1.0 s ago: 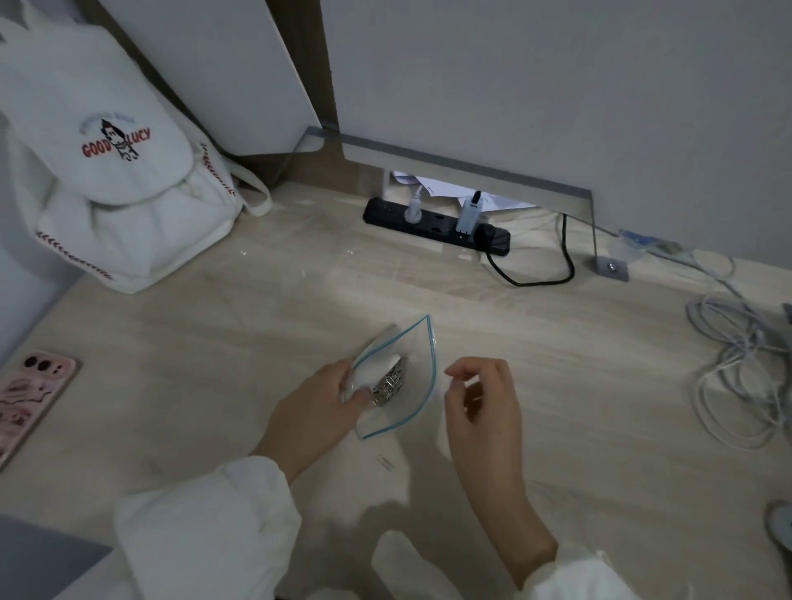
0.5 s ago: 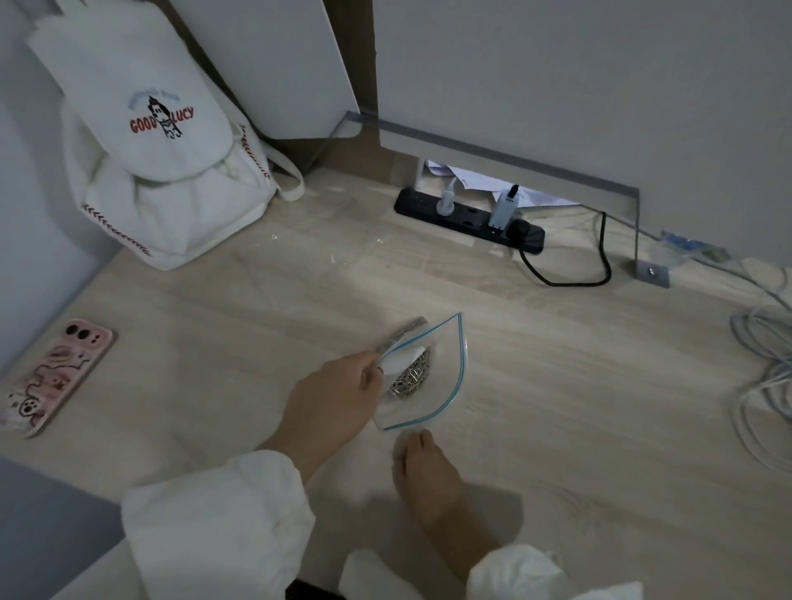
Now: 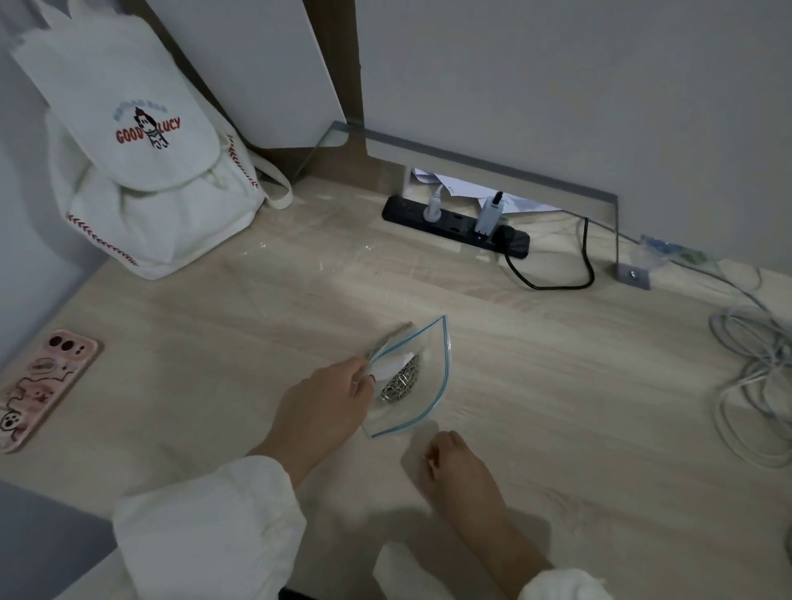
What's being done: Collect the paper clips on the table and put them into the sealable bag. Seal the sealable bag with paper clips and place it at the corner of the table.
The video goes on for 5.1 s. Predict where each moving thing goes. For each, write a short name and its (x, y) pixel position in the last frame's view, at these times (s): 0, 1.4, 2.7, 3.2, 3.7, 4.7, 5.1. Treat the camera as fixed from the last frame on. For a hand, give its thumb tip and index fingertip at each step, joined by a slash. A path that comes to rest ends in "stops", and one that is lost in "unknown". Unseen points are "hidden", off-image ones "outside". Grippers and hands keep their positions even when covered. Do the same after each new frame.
clear zip bag with blue seal: (405, 375) (420, 384) (424, 394) (421, 405) (420, 407) (430, 410) (433, 381)
left hand: (369, 367)/(365, 372) (388, 345)/(394, 346) (419, 343)/(417, 357) (434, 372)/(424, 377) (456, 380)/(451, 385) (490, 371)/(470, 371) (441, 324)/(421, 342)
right hand: (418, 450)/(424, 450) (520, 357)/(517, 358) (522, 357)/(530, 369) (503, 371)/(505, 374) (479, 377)/(481, 377) (485, 372)/(492, 381) (519, 349)/(518, 360)

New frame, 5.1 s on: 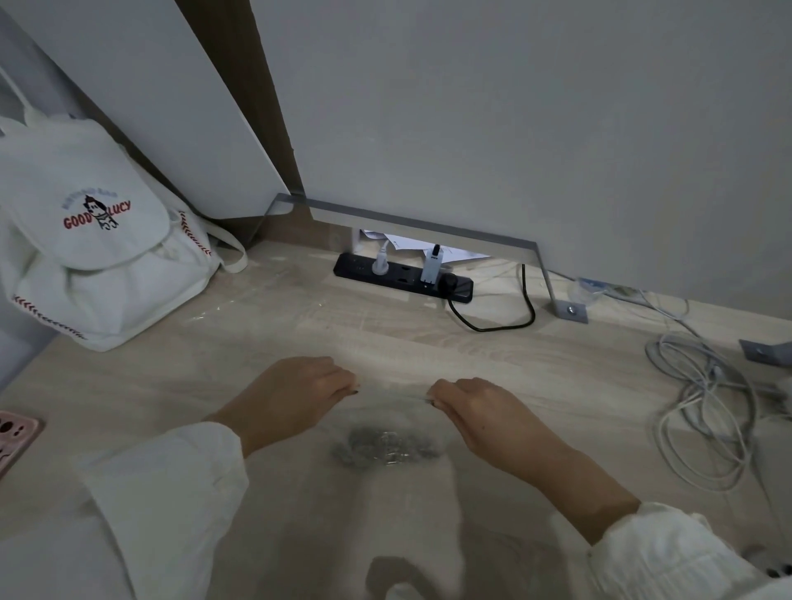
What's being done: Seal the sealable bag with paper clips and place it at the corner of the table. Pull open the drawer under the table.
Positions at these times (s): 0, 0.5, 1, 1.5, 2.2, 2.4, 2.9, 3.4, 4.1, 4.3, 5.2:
clear zip bag with blue seal: (389, 430) (391, 399) (406, 300) (415, 294) (415, 294) (415, 294) (415, 294) (415, 294) hidden hidden hidden
empty transparent plastic bag: (241, 322) (241, 322) (241, 322) (241, 322) (261, 379) (277, 386) (204, 473) (67, 482) outside outside hidden
left hand: (363, 378)/(352, 395) (336, 333)/(325, 344) (338, 244)/(355, 243) (197, 351)/(190, 338) (146, 417)/(131, 400) (127, 450)/(126, 423) outside (31, 594)/outside outside outside outside
right hand: (437, 395)/(442, 405) (443, 347)/(451, 355) (452, 258)/(446, 265) (289, 347)/(294, 337) (269, 383)/(290, 366) (281, 394)/(313, 354) (216, 437)/(230, 441) (120, 442)/(99, 459) outside outside (136, 494)/(98, 518)

